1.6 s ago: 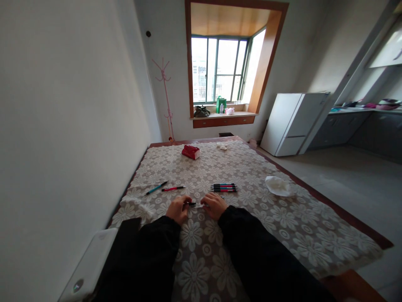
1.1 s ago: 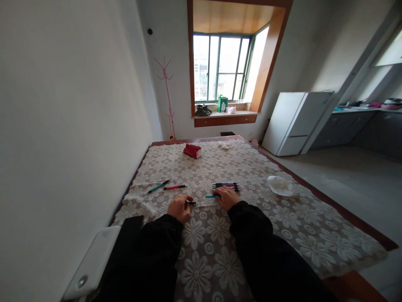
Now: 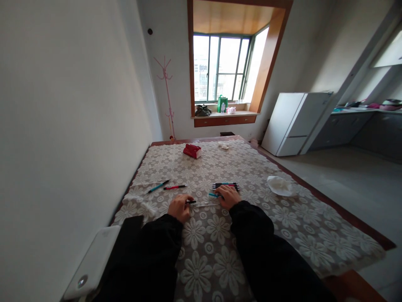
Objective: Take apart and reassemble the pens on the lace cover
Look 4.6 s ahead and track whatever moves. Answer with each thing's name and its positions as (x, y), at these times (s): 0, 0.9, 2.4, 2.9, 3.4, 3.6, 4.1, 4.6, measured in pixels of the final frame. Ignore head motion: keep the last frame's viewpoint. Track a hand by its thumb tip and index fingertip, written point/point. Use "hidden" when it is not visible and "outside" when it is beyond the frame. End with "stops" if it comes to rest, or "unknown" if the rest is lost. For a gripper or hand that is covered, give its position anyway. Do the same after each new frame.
left hand: (187, 206)/(194, 201) (194, 206)/(196, 206) (192, 204)/(196, 202) (198, 209)/(203, 204) (192, 204)/(196, 200) stops
right hand: (220, 197)/(215, 194) (212, 204)/(212, 203) (211, 202)/(211, 202) (204, 204)/(204, 205) (208, 205)/(205, 197) (208, 204)/(206, 201) (211, 198)/(210, 199) (209, 201)/(208, 202)

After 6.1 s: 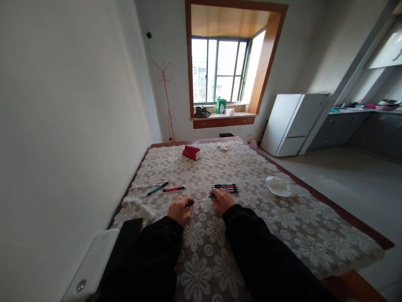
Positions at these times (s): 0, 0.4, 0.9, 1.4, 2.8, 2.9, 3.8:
teal pen (barrel with black clip): (212, 196) (210, 199) (209, 200) (208, 202) (204, 205) stops
right hand: (213, 198)/(211, 197) (211, 201)/(209, 199) (210, 202)/(208, 200) (207, 204)/(205, 203) (205, 207)/(203, 205) (205, 207)/(203, 205) (205, 206)/(207, 199)

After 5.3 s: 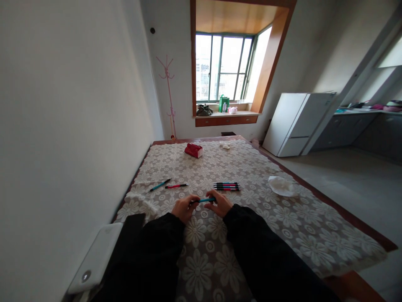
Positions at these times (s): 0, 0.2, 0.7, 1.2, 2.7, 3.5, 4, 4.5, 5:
left hand: (197, 204)/(200, 200) (198, 205)/(201, 201) (199, 206)/(203, 202) (199, 206)/(201, 200) (196, 198)/(196, 201) (194, 198)/(193, 197) (193, 196)/(192, 196) (191, 195)/(189, 208) (190, 192)/(188, 212)
right hand: (205, 205)/(206, 198) (207, 200)/(209, 202) (207, 201)/(208, 203) (207, 201)/(210, 206) (208, 198)/(208, 199) (212, 196)/(211, 197) (217, 188)/(217, 197) (213, 194)/(215, 198) (212, 194)/(211, 193)

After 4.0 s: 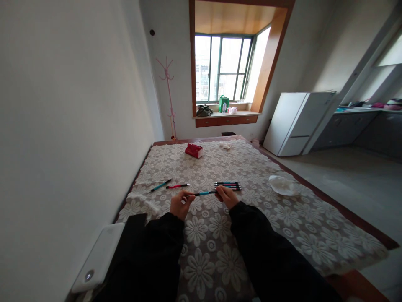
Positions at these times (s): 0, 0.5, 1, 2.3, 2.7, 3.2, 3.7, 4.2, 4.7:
left hand: (194, 196)/(192, 196) (192, 195)/(190, 208) (191, 192)/(189, 212) (188, 191)/(188, 208) (188, 190)/(187, 209) (196, 198)/(195, 196) (190, 191)/(190, 203) (192, 193)/(191, 192) (193, 194)/(192, 193)
right hand: (217, 187)/(218, 197) (213, 193)/(216, 198) (213, 193)/(212, 193) (211, 194)/(212, 193) stops

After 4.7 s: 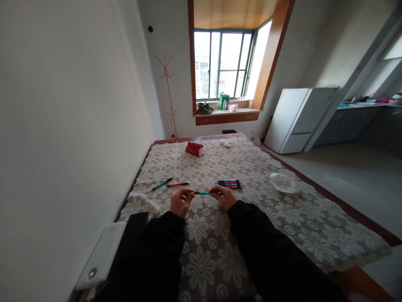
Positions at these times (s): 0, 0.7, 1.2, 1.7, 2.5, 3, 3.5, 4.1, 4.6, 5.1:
teal pen (barrel with black clip): (204, 193) (206, 195) (206, 195) (205, 194) (205, 194) (205, 195) (203, 192) (210, 193) (229, 189) (229, 189)
black pen grip section: (197, 193) (198, 195) (198, 194) (198, 194) (197, 193) (197, 194) (195, 192) (201, 197) (219, 189) (220, 189)
left hand: (194, 193)/(193, 192) (196, 196)/(196, 194) (197, 196)/(196, 194) (196, 196)/(195, 194) (195, 195)/(194, 193) (195, 195)/(193, 193) (193, 193)/(191, 192) (196, 195)/(194, 187) (189, 197)/(184, 184) (186, 195)/(181, 185)
right hand: (212, 194)/(210, 192) (214, 191)/(213, 193) (211, 194)/(212, 191) (211, 195)/(211, 196) (210, 198)/(210, 194) (210, 198)/(210, 198) (214, 192)/(209, 194) (218, 192)/(218, 189) (238, 189)/(236, 187) (236, 189)/(239, 186)

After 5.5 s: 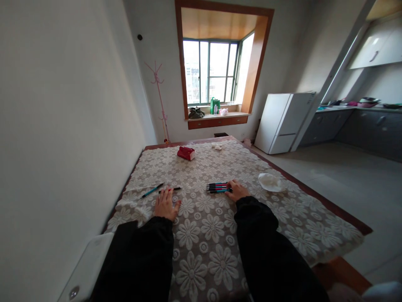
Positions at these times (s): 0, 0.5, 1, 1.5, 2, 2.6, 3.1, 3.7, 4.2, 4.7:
red pen with black grip: (171, 190) (171, 192) (176, 192) (189, 197) (194, 199) (193, 203) stops
left hand: (179, 200)/(173, 188) (175, 200)/(172, 188) (179, 195)/(179, 190) (188, 198)/(187, 196) (188, 200)/(187, 200) (187, 202)/(187, 210) (190, 203)/(191, 205) (186, 203)/(187, 212) (190, 203)/(190, 202) (192, 205)/(191, 207)
right hand: (227, 192)/(227, 188) (227, 187)/(224, 183) (208, 200)/(207, 200) (193, 199)/(192, 198) (199, 196)/(202, 202) (197, 200)/(204, 208) (198, 205)/(198, 203) (197, 208)/(199, 208) (198, 206)/(198, 204) (195, 208)/(196, 204)

